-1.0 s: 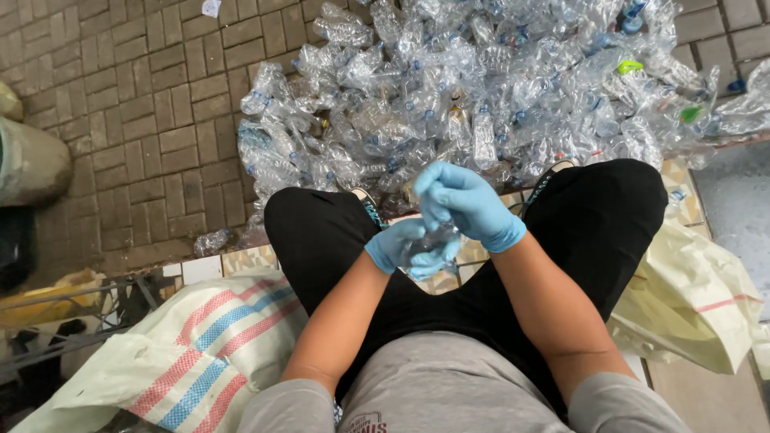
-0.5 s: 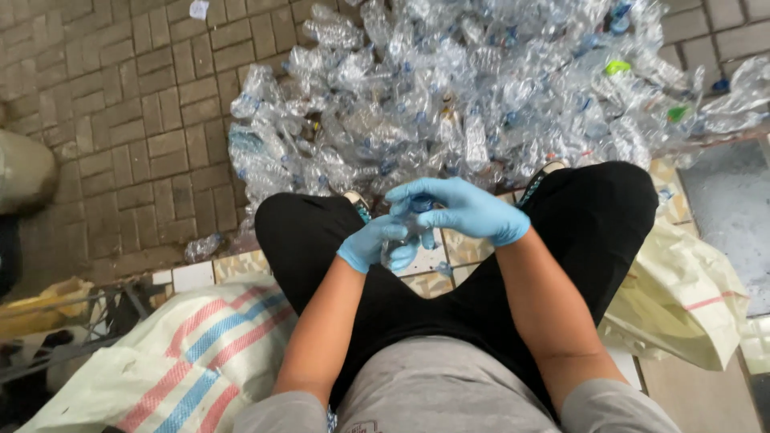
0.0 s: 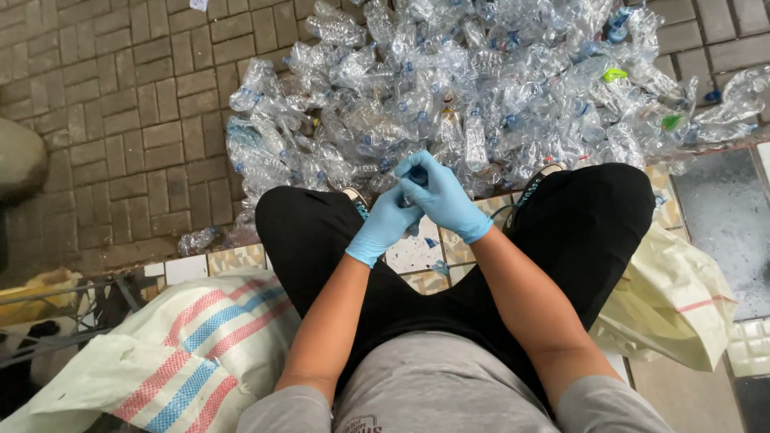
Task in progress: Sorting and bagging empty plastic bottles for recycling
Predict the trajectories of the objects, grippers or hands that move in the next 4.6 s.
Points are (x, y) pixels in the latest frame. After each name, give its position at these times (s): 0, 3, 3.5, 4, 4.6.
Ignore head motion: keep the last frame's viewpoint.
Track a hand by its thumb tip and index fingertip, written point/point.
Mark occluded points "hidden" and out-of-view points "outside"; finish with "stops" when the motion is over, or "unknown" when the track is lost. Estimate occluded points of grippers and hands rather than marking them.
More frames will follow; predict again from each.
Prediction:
clear plastic bottle with blue neck ring: hidden hidden (367, 194) (396, 192) (448, 161)
left hand: (422, 212)/(424, 207) (352, 141)/(333, 121) (352, 207)/(347, 184) (386, 209)/(386, 210) (437, 173)/(445, 172)
right hand: (400, 189)/(401, 174) (426, 200)/(418, 180) (428, 233)/(425, 207) (428, 228)/(426, 207) (438, 149)/(442, 118)

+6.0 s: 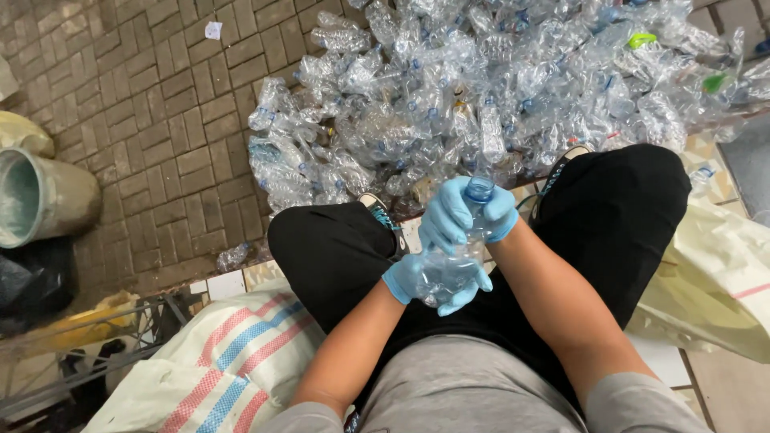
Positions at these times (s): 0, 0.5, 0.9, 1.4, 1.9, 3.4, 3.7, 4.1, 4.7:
clear plastic bottle with blue neck ring: (460, 244) (456, 205) (438, 188) (475, 256) (467, 225) (436, 230) (441, 186) (443, 164) (435, 265)
left hand: (423, 265)/(488, 285) (467, 243)/(464, 223) (451, 212)/(442, 205) (458, 299)/(460, 283) (471, 274)/(477, 260) (419, 223)/(427, 240) (454, 205)/(450, 199) (456, 185)/(457, 179) (408, 302)/(430, 313)
right hand: (490, 205)/(451, 195) (443, 157)/(442, 173) (420, 173)/(432, 166) (478, 207)/(442, 210) (461, 204)/(462, 205) (410, 194)/(419, 198) (415, 170)/(416, 170) (417, 156)/(422, 150) (465, 280)/(408, 250)

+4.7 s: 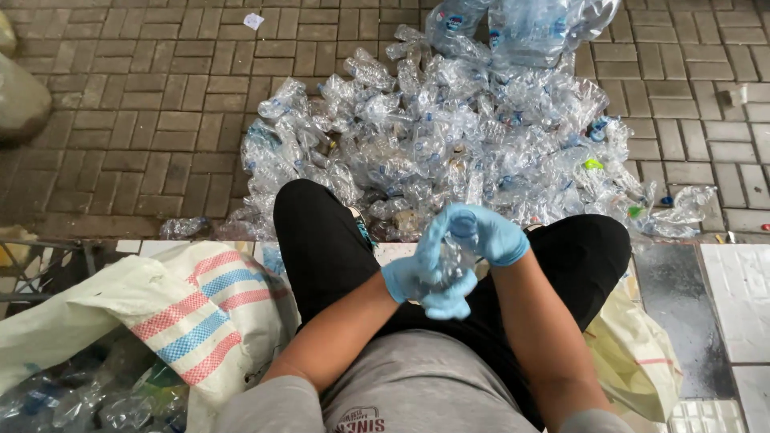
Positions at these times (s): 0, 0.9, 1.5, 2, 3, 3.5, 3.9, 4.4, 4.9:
clear plastic bottle with blue neck ring: (452, 256) (453, 232) (450, 182) (443, 155) outside hidden hidden hidden hidden
left hand: (436, 270)/(444, 292) (464, 262)/(446, 239) (457, 197)/(452, 195) (454, 172)/(450, 171) outside unknown
right hand: (496, 259)/(440, 232) (448, 213)/(444, 217) (431, 178)/(444, 166) (418, 154)/(435, 139) (138, 339)/(34, 313) unknown

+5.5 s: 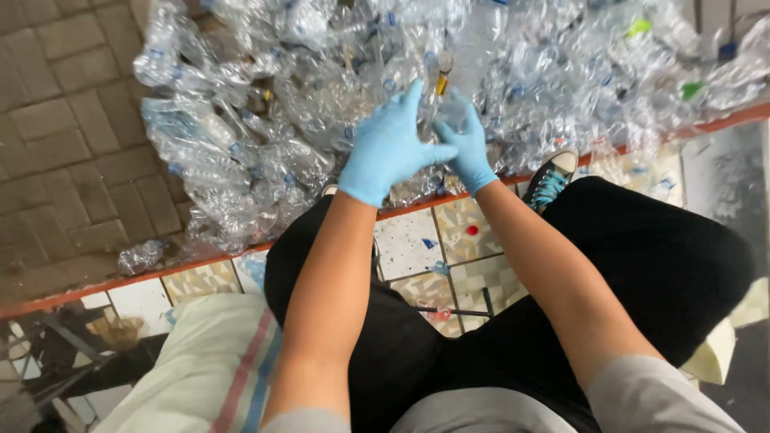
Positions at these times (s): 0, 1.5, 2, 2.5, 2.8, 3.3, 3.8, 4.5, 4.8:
clear ribbed plastic bottle with blue neck ring: (452, 111) (475, 138) (519, 230) (512, 141) (496, 154) (531, 164) (504, 139) (537, 241) (528, 213)
left hand: (454, 145)/(418, 80) (488, 187)/(476, 164) (514, 289)/(534, 329) (517, 175)/(497, 135) (491, 171)/(473, 179) (545, 245)/(491, 221) (533, 215)/(496, 175) (536, 255)/(548, 239) (515, 230)/(561, 237)
right hand: (435, 122)/(455, 89) (471, 128)/(490, 101) (616, 212)/(483, 160) (502, 130)/(517, 125) (477, 151)/(501, 138) (559, 200)/(544, 143) (505, 160)/(528, 130) (563, 268)/(477, 202) (581, 230)/(534, 208)

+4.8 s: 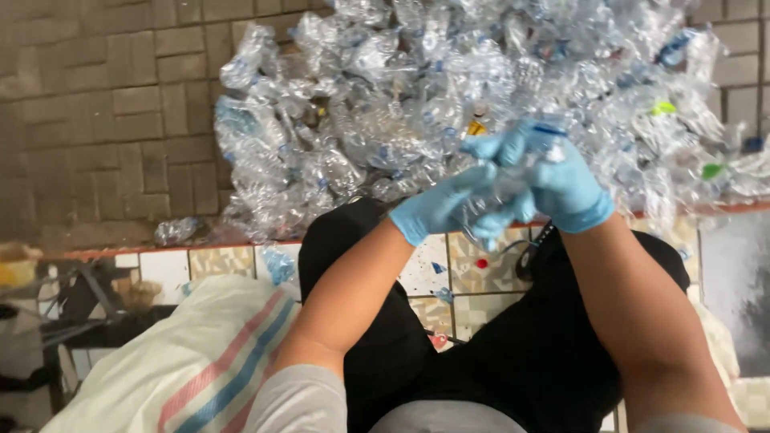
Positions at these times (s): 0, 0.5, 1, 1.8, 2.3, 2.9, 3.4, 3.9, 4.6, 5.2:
clear ribbed plastic bottle with blue neck ring: (511, 183) (488, 122) (469, 147) outside hidden hidden hidden hidden hidden hidden
left hand: (489, 169)/(528, 189) (484, 120)/(481, 104) (485, 186)/(469, 131) outside outside (322, 312)/(172, 281) (411, 72)/(384, 27) (409, 49)/(404, 6) (393, 51)/(409, 18) (462, 155)/(484, 96)
right hand: (537, 174)/(510, 166) (455, 120)/(469, 110) (451, 164)/(449, 130) (483, 153)/(486, 137) (495, 154)/(503, 132) (467, 155)/(475, 137) (461, 165)/(482, 149) (470, 157)/(479, 150) (480, 108)/(476, 79) (484, 126)/(498, 107)

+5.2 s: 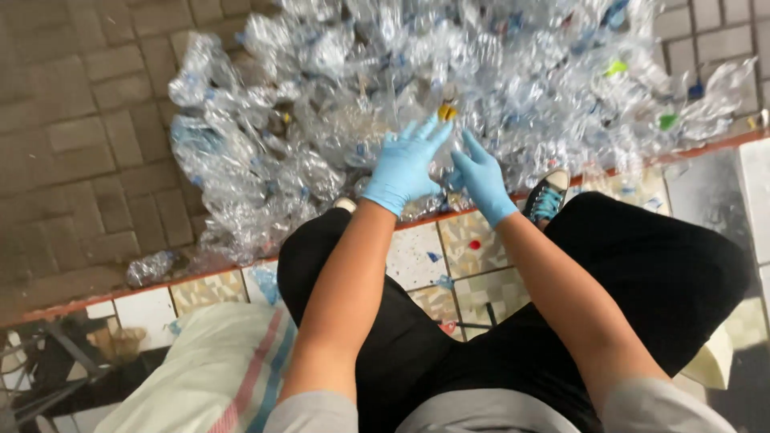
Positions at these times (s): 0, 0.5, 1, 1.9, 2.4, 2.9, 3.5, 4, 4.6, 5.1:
clear plastic bottle with blue neck ring: (443, 162) (455, 178) (424, 189) (441, 185) (472, 222) (479, 238) (441, 173) (467, 241) (430, 205) (422, 181)
left hand: (436, 186)/(450, 123) (461, 198)/(452, 160) (422, 192)/(415, 184) (459, 207)/(424, 147) (451, 244)/(462, 230) (468, 265)/(495, 249) (456, 194)/(431, 181) (459, 255)/(465, 258) (443, 238)/(438, 219) (437, 201)/(425, 194)
right hand: (452, 150)/(462, 130) (473, 204)/(479, 157) (414, 219)/(417, 182) (451, 170)/(465, 160) (515, 230)/(456, 155) (477, 207)/(472, 196) (425, 156)/(447, 143) (515, 230)/(433, 158) (422, 177)/(425, 166) (412, 179)/(420, 161)

